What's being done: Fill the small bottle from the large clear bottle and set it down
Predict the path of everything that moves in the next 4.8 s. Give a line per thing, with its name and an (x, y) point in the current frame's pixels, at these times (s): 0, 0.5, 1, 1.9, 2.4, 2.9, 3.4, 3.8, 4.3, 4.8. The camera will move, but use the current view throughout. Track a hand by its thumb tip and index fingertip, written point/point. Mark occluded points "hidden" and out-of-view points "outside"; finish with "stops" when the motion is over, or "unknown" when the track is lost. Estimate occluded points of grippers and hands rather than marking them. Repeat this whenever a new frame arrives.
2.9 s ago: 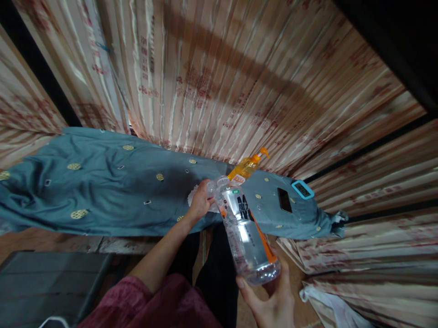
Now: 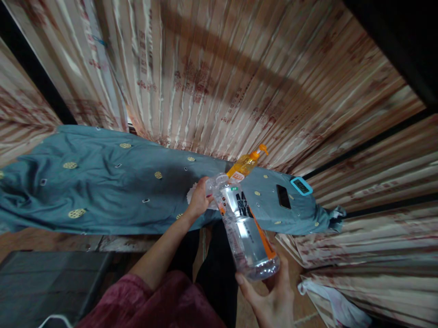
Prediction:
right hand: (237, 263)/(263, 247) (238, 263)/(263, 246) (237, 263)/(264, 247) (238, 263)/(263, 246) (240, 263)/(265, 246) (241, 261)/(272, 241) (243, 262)/(272, 241) (242, 262)/(272, 241) (241, 264)/(267, 243) (240, 263)/(265, 243)

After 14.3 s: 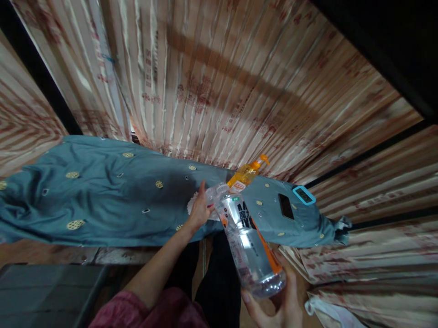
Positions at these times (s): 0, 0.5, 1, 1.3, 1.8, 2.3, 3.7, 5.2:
left hand: (214, 206)/(209, 182) (213, 206)/(210, 187) (213, 206)/(212, 192) stops

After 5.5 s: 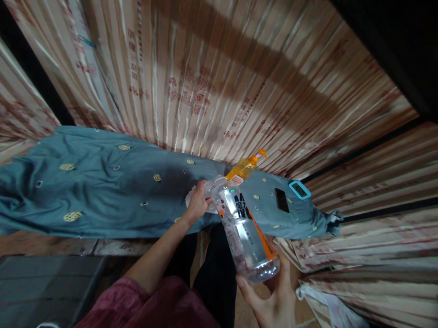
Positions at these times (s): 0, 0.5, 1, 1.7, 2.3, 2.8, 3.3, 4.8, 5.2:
right hand: (240, 266)/(270, 243) (239, 266)/(267, 245) (239, 266)/(271, 243) (239, 267)/(269, 243) (239, 266)/(266, 246) (240, 266)/(273, 244) (238, 268)/(260, 253) unknown

